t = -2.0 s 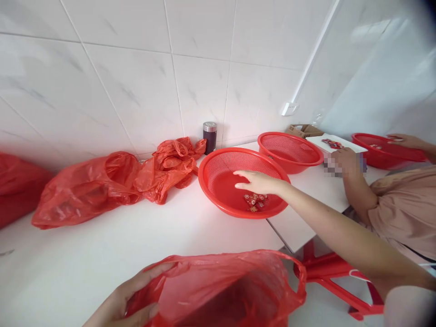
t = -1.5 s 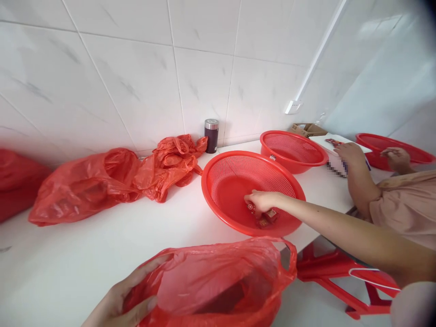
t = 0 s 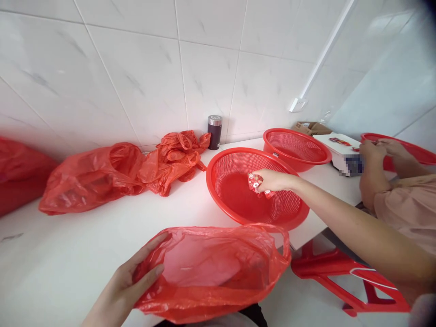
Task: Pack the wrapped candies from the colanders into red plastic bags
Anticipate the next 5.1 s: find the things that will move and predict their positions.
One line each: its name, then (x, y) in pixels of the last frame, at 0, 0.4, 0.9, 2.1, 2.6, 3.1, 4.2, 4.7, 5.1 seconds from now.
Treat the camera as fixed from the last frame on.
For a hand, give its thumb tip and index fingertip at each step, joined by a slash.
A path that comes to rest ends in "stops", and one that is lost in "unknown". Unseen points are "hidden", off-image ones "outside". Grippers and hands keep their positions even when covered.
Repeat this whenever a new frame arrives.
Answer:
red plastic bag: (211, 272) (202, 263) (187, 255) (166, 298) (177, 308) (185, 315) (117, 296) (134, 254) (132, 244)
handful of red wrapped candies: (257, 183) (191, 254) (181, 255) hidden hidden hidden hidden hidden hidden
left hand: (162, 259)/(166, 233) (163, 257)/(161, 226) (140, 275)/(126, 242) unknown
right hand: (256, 194)/(252, 190) (208, 251)/(197, 253) (213, 233)/(206, 214) (274, 276)/(269, 285) unknown

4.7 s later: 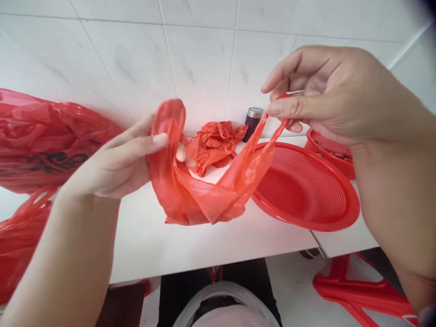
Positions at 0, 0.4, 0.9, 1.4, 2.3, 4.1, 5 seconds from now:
red plastic bag: (208, 195) (209, 191) (187, 213) (187, 198) (174, 207) (180, 226) (35, 252)
left hand: (169, 135)/(183, 124) (212, 147)/(210, 160) (188, 159)/(184, 175) (184, 189)/(188, 191) (172, 191)/(183, 184) (147, 185)/(141, 193) (42, 235)/(44, 237)
right hand: (262, 116)/(257, 104) (184, 128)/(184, 118) (195, 167)/(202, 168) (194, 163)/(182, 164) (183, 176)/(186, 182) (181, 287)/(174, 273) (204, 236)/(200, 239)

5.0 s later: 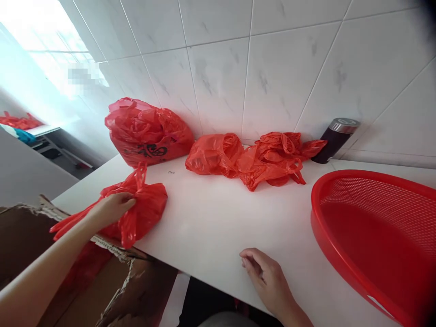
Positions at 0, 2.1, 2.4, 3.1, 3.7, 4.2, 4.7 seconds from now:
red plastic bag: (129, 211) hidden hidden (157, 244) stops
red plastic bag: (258, 168) (258, 168) (258, 166) (247, 216) (244, 245) (268, 245) (251, 225)
left hand: (135, 201)/(135, 202) (321, 210)/(322, 192) (267, 182)/(269, 175) (241, 200)/(242, 199) (230, 207)/(231, 203) (301, 246)/(303, 245) (205, 211)/(220, 197)

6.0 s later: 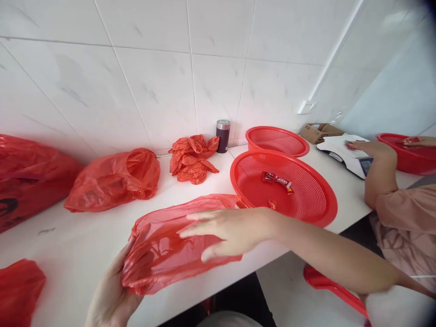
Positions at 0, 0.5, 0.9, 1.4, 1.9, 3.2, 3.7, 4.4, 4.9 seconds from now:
red plastic bag: (178, 245) (194, 254) (196, 256) (198, 259) (209, 250) hidden hidden (188, 244) (157, 237)
red and white wrapped candies: (277, 180) (281, 183) (283, 184) (284, 194) (229, 219) hidden hidden (202, 238) hidden
small red and gold wrapped candies: (290, 190) (290, 190) (290, 190) (290, 190) (290, 190) (273, 193) (267, 173) (195, 221) hidden
left hand: (140, 246)/(146, 233) (153, 250)/(154, 242) (157, 247)/(160, 236) (156, 249)/(163, 235) (166, 238)/(175, 223) unknown
right hand: (210, 246)/(188, 228) (266, 186)/(262, 174) (285, 188)/(274, 183) (288, 201)/(282, 194) (229, 229)/(223, 216) (285, 207)/(277, 202) (268, 185)/(264, 183) (248, 226)/(228, 206) (221, 130)/(217, 115)

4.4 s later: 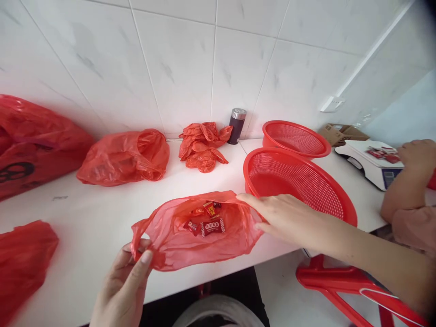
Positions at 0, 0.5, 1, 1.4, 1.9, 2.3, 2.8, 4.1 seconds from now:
red plastic bag: (199, 232) (179, 214) (180, 226) (165, 231) (170, 210) (184, 212) (173, 210) (181, 207)
left hand: (152, 250)/(147, 243) (81, 122)/(101, 131) (197, 177)/(198, 177) (166, 167)/(165, 188) (161, 194)/(172, 192) (174, 188)/(182, 178) (140, 206)/(149, 205) (150, 203)/(154, 211)
right hand: (258, 222)/(239, 199) (253, 112)/(250, 94) (131, 136)/(131, 131) (175, 172)/(180, 169) (174, 170)/(165, 174) (185, 175)/(186, 185) (198, 182)/(200, 186) (213, 184)/(214, 189)

